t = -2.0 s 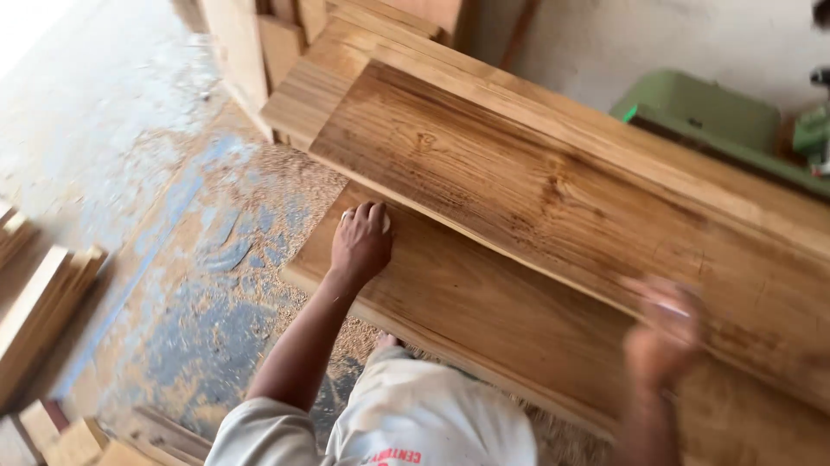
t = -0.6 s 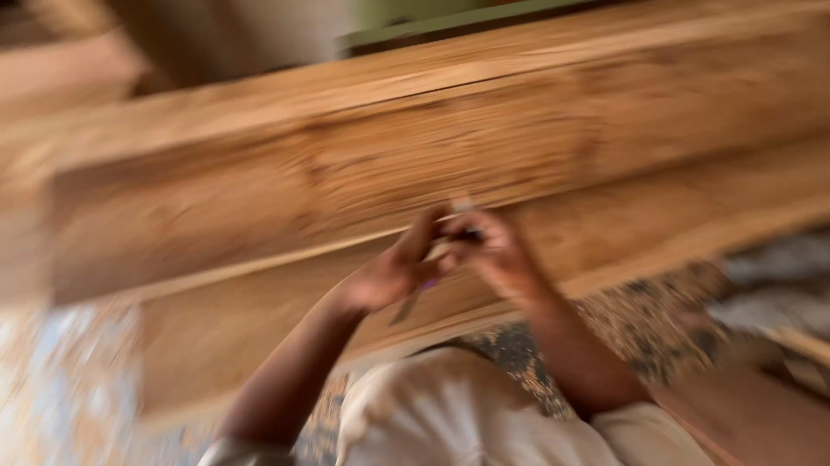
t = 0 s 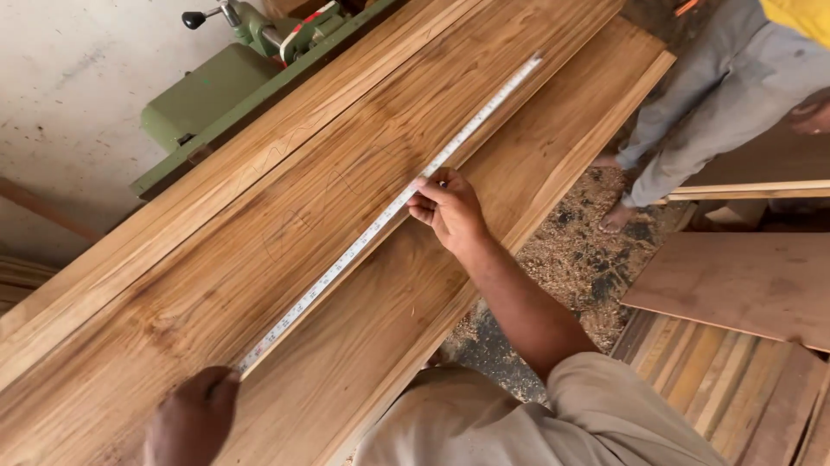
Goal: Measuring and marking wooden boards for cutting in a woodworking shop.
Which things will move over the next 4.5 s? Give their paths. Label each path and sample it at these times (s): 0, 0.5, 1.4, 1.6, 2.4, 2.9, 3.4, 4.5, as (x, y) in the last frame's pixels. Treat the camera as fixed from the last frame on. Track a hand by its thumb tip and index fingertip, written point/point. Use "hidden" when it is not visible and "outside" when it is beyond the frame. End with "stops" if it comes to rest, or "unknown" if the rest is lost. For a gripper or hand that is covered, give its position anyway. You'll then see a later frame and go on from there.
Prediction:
white tape measure: (376, 228) (396, 209) (283, 266) (255, 311) (288, 303) (372, 242) (406, 257) (242, 403)
blue and white pen: hidden hidden (415, 136) (411, 152) (393, 229) (412, 298) (506, 327) hidden
left hand: (228, 382)/(219, 380) (212, 402)/(201, 404) outside outside outside outside (258, 457)/outside outside
right hand: (433, 173)/(434, 171) (503, 90)/(517, 84) (406, 148)/(412, 131) (382, 197)/(396, 186) (370, 239)/(376, 225) (384, 327)/(390, 293) (483, 342)/(486, 328) outside

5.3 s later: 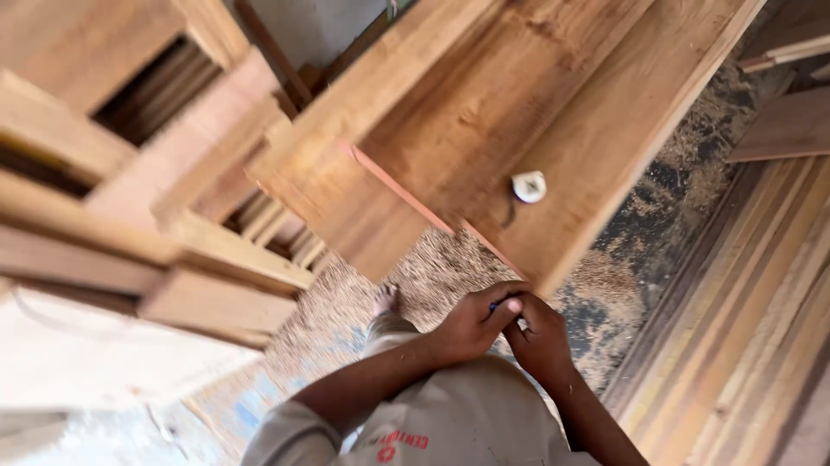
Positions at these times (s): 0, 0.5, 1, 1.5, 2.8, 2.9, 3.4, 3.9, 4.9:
white tape measure: (528, 186) (528, 186) (528, 186) (528, 186) (528, 186) (493, 189) (485, 179) (487, 192) (323, 249)
wide dark knotty wooden plank: (525, 52) (525, 52) (504, 63) (502, 55) (470, 23) stops
blue and white pen: (506, 312) (256, 157) (273, 175) (276, 169) (276, 170) (277, 172) (271, 176) (270, 174) (276, 168)
left hand: (516, 307)/(522, 287) (282, 160)/(277, 139) (298, 190)/(290, 145) (299, 185)/(295, 143) (300, 185)/(291, 143) (300, 187)/(291, 144) (297, 186)/(284, 146) (296, 184)/(284, 145) (304, 178)/(286, 147)
right hand: (500, 309)/(507, 302) (393, 235)/(425, 225) (381, 213)/(432, 208) (377, 208)/(434, 204) (456, 199)/(473, 197) (459, 194)/(488, 175) (456, 187)/(482, 161) (459, 195)/(482, 180) (399, 338)/(413, 321)

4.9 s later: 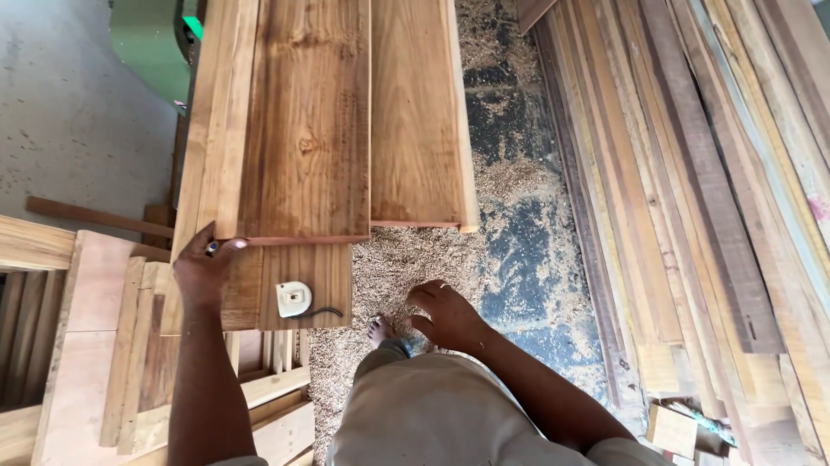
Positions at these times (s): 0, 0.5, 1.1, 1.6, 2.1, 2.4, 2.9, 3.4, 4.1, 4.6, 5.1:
wide dark knotty wooden plank: (311, 58) (311, 58) (331, 34) (325, 27) (301, 14) (298, 13) (337, 48) (334, 43) (345, 42) (351, 49) (359, 53)
blue and white pen: (213, 246) (220, 234) (231, 232) (233, 231) (222, 237) (222, 237) (237, 236) (237, 237) (244, 236) (249, 238) (251, 236)
left hand: (244, 241)/(213, 224) (250, 230)/(220, 211) (259, 229)/(229, 210) (263, 225)/(232, 207) (248, 229)/(228, 218) (245, 230)/(227, 219) (262, 229)/(235, 210) (266, 229)/(238, 210) (271, 230)/(241, 209) (278, 234)/(250, 212) (280, 233)/(251, 212)
right hand: (406, 323)/(409, 303) (382, 300)/(386, 284) (360, 212)/(374, 210) (364, 206)/(371, 215) (354, 207)/(373, 212) (352, 206)/(376, 204) (364, 219)/(374, 217) (369, 218)/(373, 222) (368, 215)/(371, 225) (371, 222)/(378, 232) (377, 221)/(383, 227)

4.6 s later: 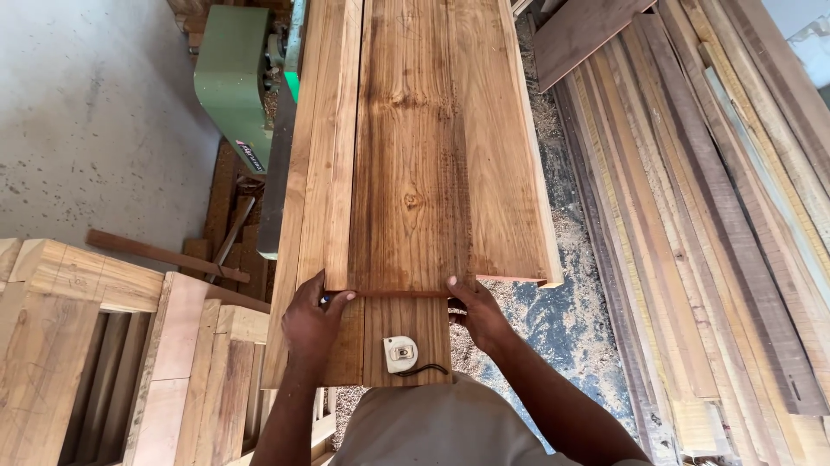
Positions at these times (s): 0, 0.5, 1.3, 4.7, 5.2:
wide dark knotty wooden plank: (406, 101) (411, 104) (423, 93) (469, 144) (576, 214)
right hand: (450, 279)/(446, 285) (454, 277)/(450, 279) (483, 270)/(473, 268) (523, 459)/(520, 446) outside

